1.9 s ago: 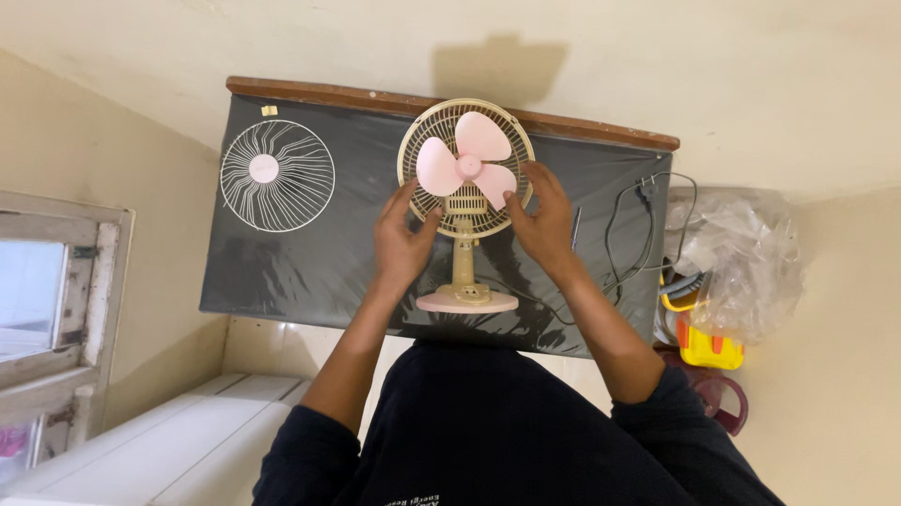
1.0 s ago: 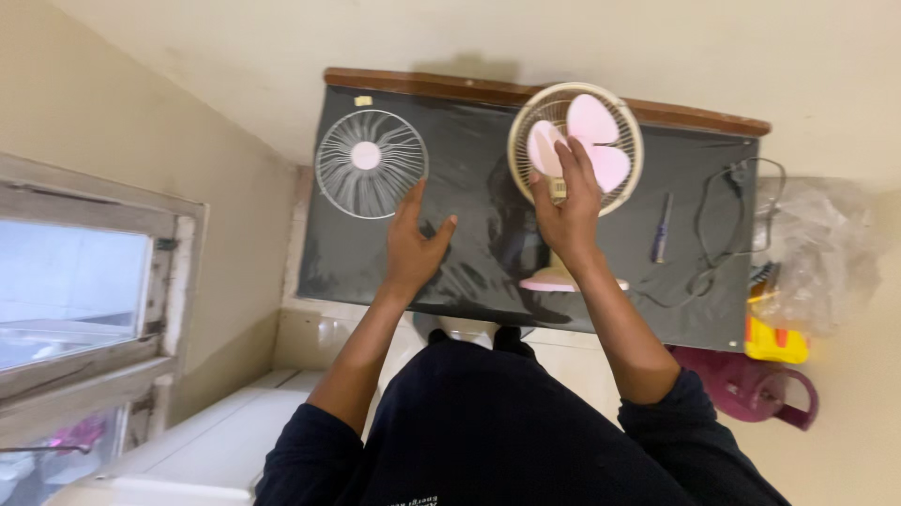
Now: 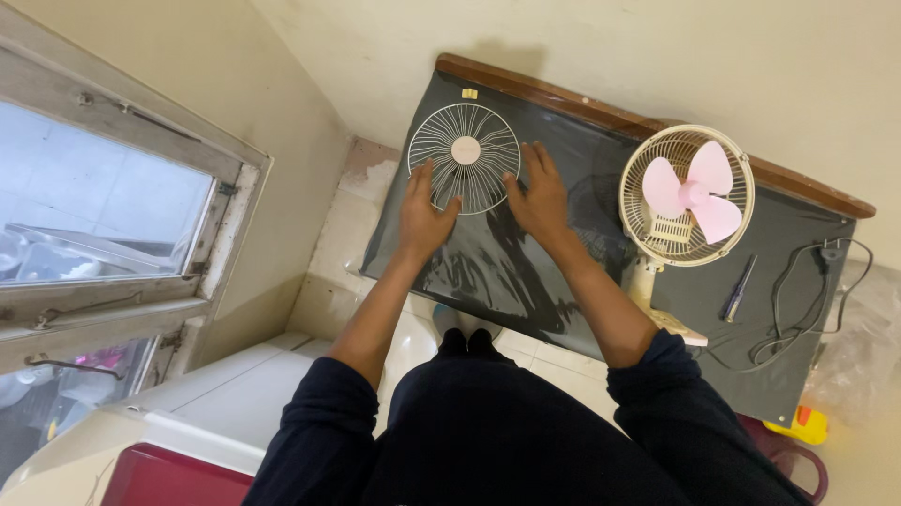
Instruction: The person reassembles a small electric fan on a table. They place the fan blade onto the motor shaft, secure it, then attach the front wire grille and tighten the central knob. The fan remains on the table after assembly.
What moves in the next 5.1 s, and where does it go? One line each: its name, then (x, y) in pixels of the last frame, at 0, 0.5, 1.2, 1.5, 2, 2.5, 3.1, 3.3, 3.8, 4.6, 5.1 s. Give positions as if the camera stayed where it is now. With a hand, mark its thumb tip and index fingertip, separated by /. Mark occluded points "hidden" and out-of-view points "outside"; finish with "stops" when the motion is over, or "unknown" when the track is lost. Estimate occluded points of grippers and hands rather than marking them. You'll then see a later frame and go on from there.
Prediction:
white wire front grille: (465, 156) (464, 161) (467, 167) (475, 171) (534, 176) (634, 192) (704, 194) (698, 187) (688, 191) (687, 194) (678, 192)
left hand: (458, 200)/(427, 158) (449, 178)/(411, 152) (451, 183)/(425, 161) (457, 191)/(432, 166) (520, 203)/(493, 169) (649, 231)/(621, 190) (764, 244)/(734, 203) (760, 240)/(731, 202) (754, 242)/(726, 204) (757, 244)/(729, 204) (699, 238)/(667, 212)
right hand: (508, 176)/(526, 144) (485, 164)/(508, 141) (485, 173)/(506, 158) (497, 176)/(519, 163) (566, 204)/(597, 179) (693, 233)/(729, 210) (816, 244)/(848, 216) (813, 236)/(847, 207) (802, 241)/(833, 211) (801, 240)/(830, 211) (809, 254)/(810, 238)

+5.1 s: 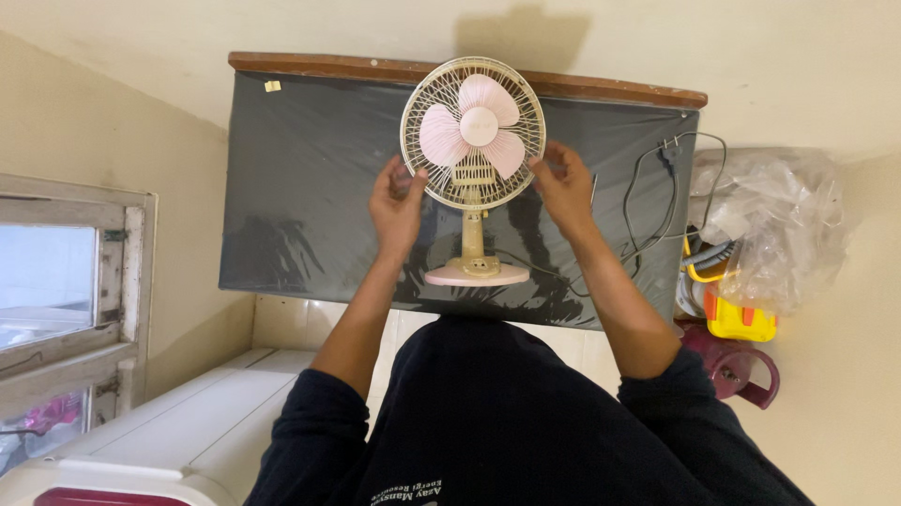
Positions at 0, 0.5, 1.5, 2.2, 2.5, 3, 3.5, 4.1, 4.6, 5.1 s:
left hand: (422, 173)/(400, 157) (426, 179)/(423, 172) (401, 107)/(405, 122) (411, 86)/(418, 105) (411, 85)/(418, 101) (424, 85)/(420, 96) (424, 91)/(421, 97) (427, 88)/(422, 98) (427, 126)/(417, 126) (435, 139)/(424, 136)
right hand: (533, 160)/(545, 143) (534, 169)/(532, 164) (548, 97)/(539, 101) (527, 78)/(521, 89) (526, 77)/(522, 89) (529, 79)/(524, 88) (530, 85)/(528, 86) (526, 80)/(519, 85) (533, 105)/(535, 107) (517, 124)/(529, 114)

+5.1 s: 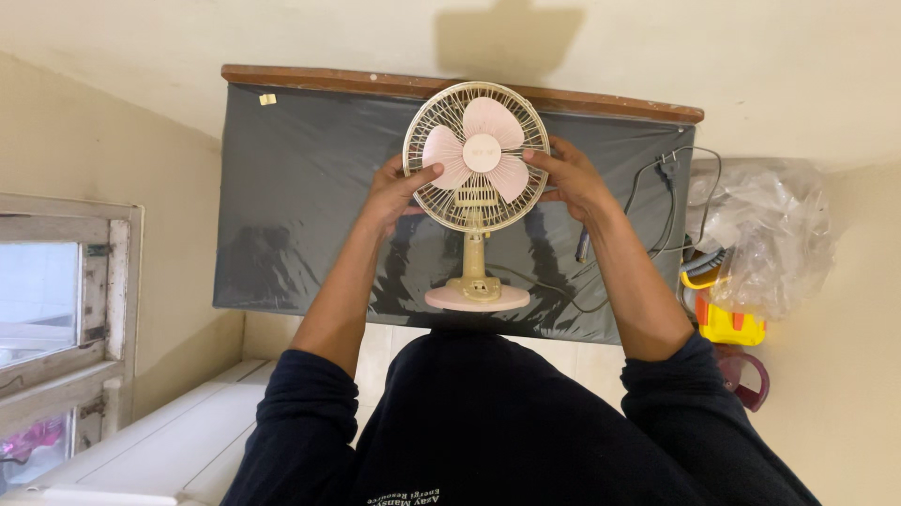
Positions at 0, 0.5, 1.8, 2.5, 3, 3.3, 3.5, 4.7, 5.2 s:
small table fan with pink blades: (476, 193) (478, 187) (493, 158) (501, 210) (499, 240) (494, 255) (496, 260) (502, 230) (502, 214)
white wire front grille: (479, 153) (480, 156) (500, 140) (506, 228) (506, 279) (499, 290) (500, 306) (506, 266) (504, 253)
left hand: (440, 166)/(428, 160) (438, 167)/(429, 153) (448, 170)/(426, 96) (446, 213)/(433, 150) (446, 241)/(436, 194) (444, 250)/(436, 205) (449, 266)/(436, 215) (471, 306)/(449, 255) (478, 292)/(467, 254)
right hand: (525, 152)/(535, 138) (534, 154)/(544, 127) (549, 166)/(597, 92) (559, 237)/(593, 170) (556, 259)/(575, 200) (558, 263)/(575, 206) (556, 275)/(573, 216) (512, 283)/(520, 258) (509, 257)/(513, 225)

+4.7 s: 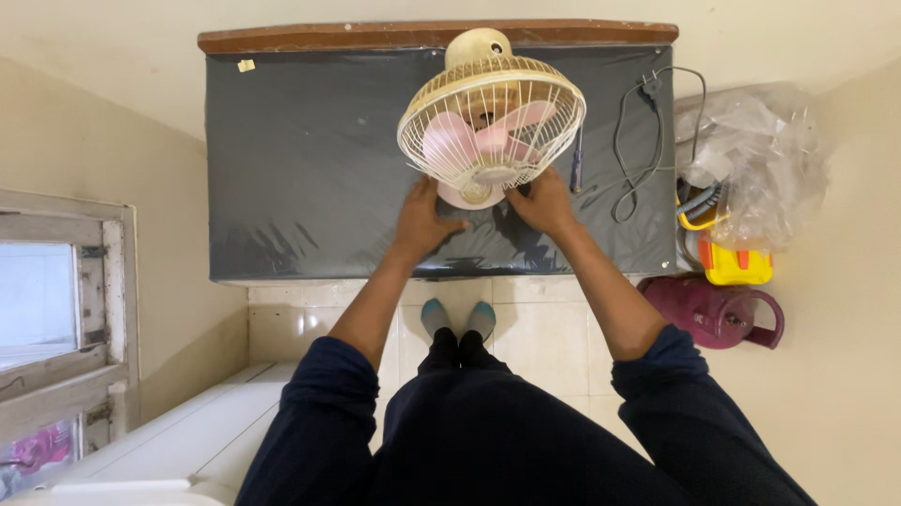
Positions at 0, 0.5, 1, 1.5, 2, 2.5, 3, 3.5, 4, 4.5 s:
small table fan with pink blades: (486, 124) (486, 121) (486, 100) (484, 91) (485, 83) (487, 92) stops
white wire front grille: (493, 143) (492, 149) (492, 126) (490, 113) stops
left hand: (466, 223)/(437, 173) (471, 208)/(456, 171) (468, 188)/(454, 149) (472, 180)/(453, 143) (465, 175)/(448, 136) (471, 181)/(448, 142) (476, 229)/(465, 201) (460, 246)/(445, 220) (372, 241)/(349, 217) (238, 199)/(220, 176)
right hand: (504, 188)/(509, 162) (499, 176)/(499, 141) (497, 119)/(498, 90) (499, 95)/(499, 78) (484, 153)/(494, 117) (495, 157)/(510, 118) (537, 197)/(556, 168) (526, 227)/(541, 199) (437, 216)/(443, 185) (302, 175)/(302, 153)

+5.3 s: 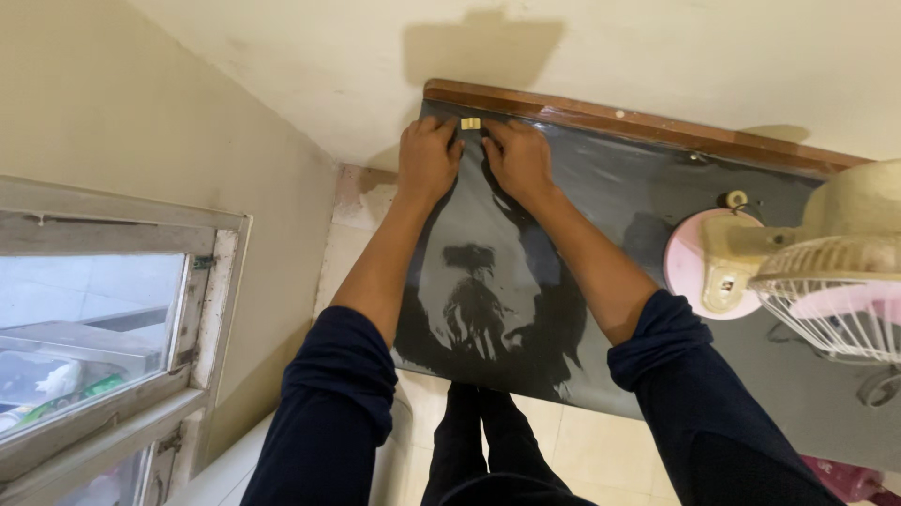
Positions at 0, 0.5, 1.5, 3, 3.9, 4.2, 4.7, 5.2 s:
small cream switch knob: (470, 124) (471, 131) (560, 279) (731, 379) (712, 322) (721, 303) (716, 287) (717, 287)
left hand: (459, 143)/(453, 120) (467, 136)/(467, 126) (592, 338)/(591, 320) (809, 461)/(811, 445) (767, 385)/(763, 365) (754, 361)/(752, 336) (756, 348)/(757, 327) (758, 356)/(759, 330)
right hand: (485, 142)/(485, 123) (476, 138)/(478, 131) (605, 337)/(604, 319) (848, 499)/(852, 485) (802, 407)/(807, 401) (791, 374)/(794, 369) (782, 355)/(786, 349) (782, 353)/(784, 348)

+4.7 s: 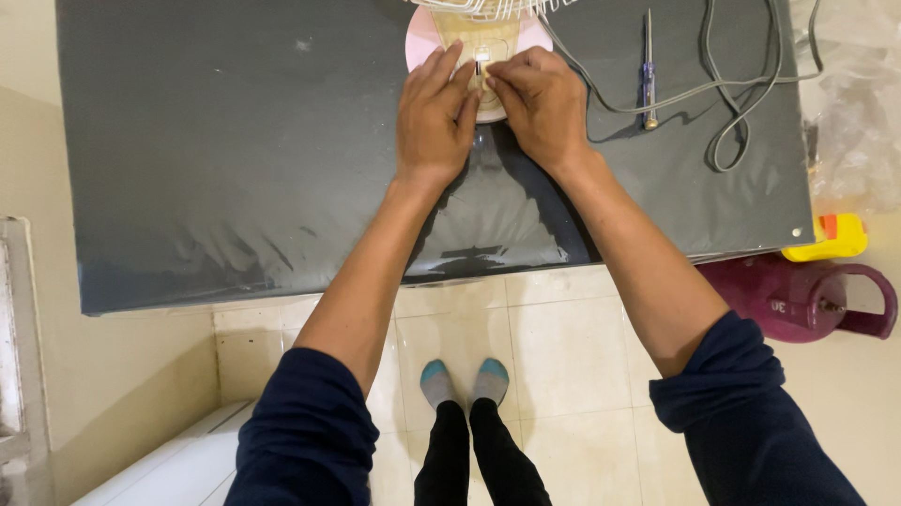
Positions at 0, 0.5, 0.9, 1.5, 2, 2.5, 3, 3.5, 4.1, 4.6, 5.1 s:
right hand: (495, 79)/(493, 68) (489, 74)/(488, 67) (493, 73)/(493, 64) (493, 71)/(491, 65) (494, 71)/(496, 72) (490, 63)/(490, 62) (490, 59)/(488, 53) (493, 67)/(491, 58) (494, 60)/(492, 51) (495, 65)/(493, 57) (523, 111)/(531, 80)

